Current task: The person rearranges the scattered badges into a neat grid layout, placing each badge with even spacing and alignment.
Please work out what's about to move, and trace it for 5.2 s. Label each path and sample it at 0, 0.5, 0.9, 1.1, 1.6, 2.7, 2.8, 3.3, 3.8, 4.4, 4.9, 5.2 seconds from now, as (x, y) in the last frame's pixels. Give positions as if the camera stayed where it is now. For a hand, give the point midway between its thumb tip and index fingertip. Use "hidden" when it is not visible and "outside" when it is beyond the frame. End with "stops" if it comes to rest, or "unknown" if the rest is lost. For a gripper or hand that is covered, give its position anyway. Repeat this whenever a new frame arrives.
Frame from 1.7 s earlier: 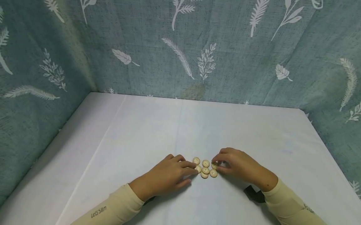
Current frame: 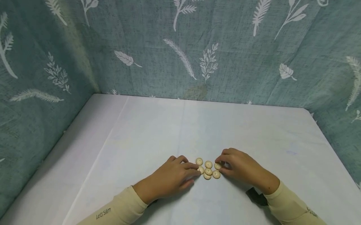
round cream badge: (218, 166) (218, 166) (218, 166) (218, 165) (218, 165) (220, 154) (222, 153) stops
right hand: (213, 166) (213, 166) (214, 166) (214, 166) (214, 166) (216, 155) (217, 154) stops

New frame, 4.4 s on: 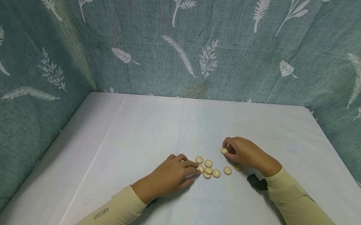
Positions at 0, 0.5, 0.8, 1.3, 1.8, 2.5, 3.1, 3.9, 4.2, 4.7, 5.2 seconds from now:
right hand: (219, 152) (219, 152) (220, 153) (221, 158) (221, 162) (220, 162) (222, 166) (222, 171) stops

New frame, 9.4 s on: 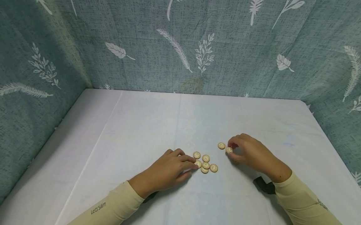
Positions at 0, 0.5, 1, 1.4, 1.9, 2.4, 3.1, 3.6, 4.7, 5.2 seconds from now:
right hand: (224, 151) (225, 150) (225, 151) (224, 150) (225, 148) (225, 148) (225, 150) (228, 157) (230, 161) (230, 161)

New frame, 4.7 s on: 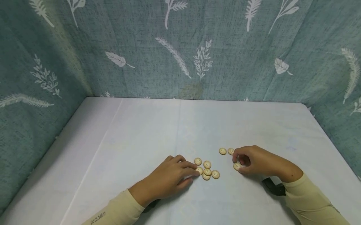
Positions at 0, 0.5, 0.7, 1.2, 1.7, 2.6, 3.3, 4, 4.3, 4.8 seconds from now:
round cream badge: (237, 166) (236, 166) (237, 166) (236, 166) (236, 165) (237, 163) (236, 159) (240, 153) stops
right hand: (232, 166) (232, 166) (232, 166) (232, 167) (232, 166) (231, 163) (231, 158) (235, 154) stops

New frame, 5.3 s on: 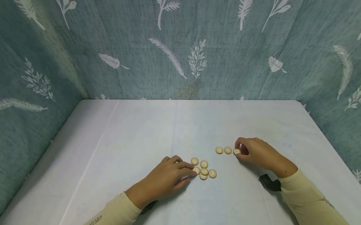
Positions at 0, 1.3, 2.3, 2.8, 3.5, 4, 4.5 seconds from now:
right hand: (231, 152) (231, 151) (231, 152) (229, 150) (227, 151) (223, 154) (220, 158)

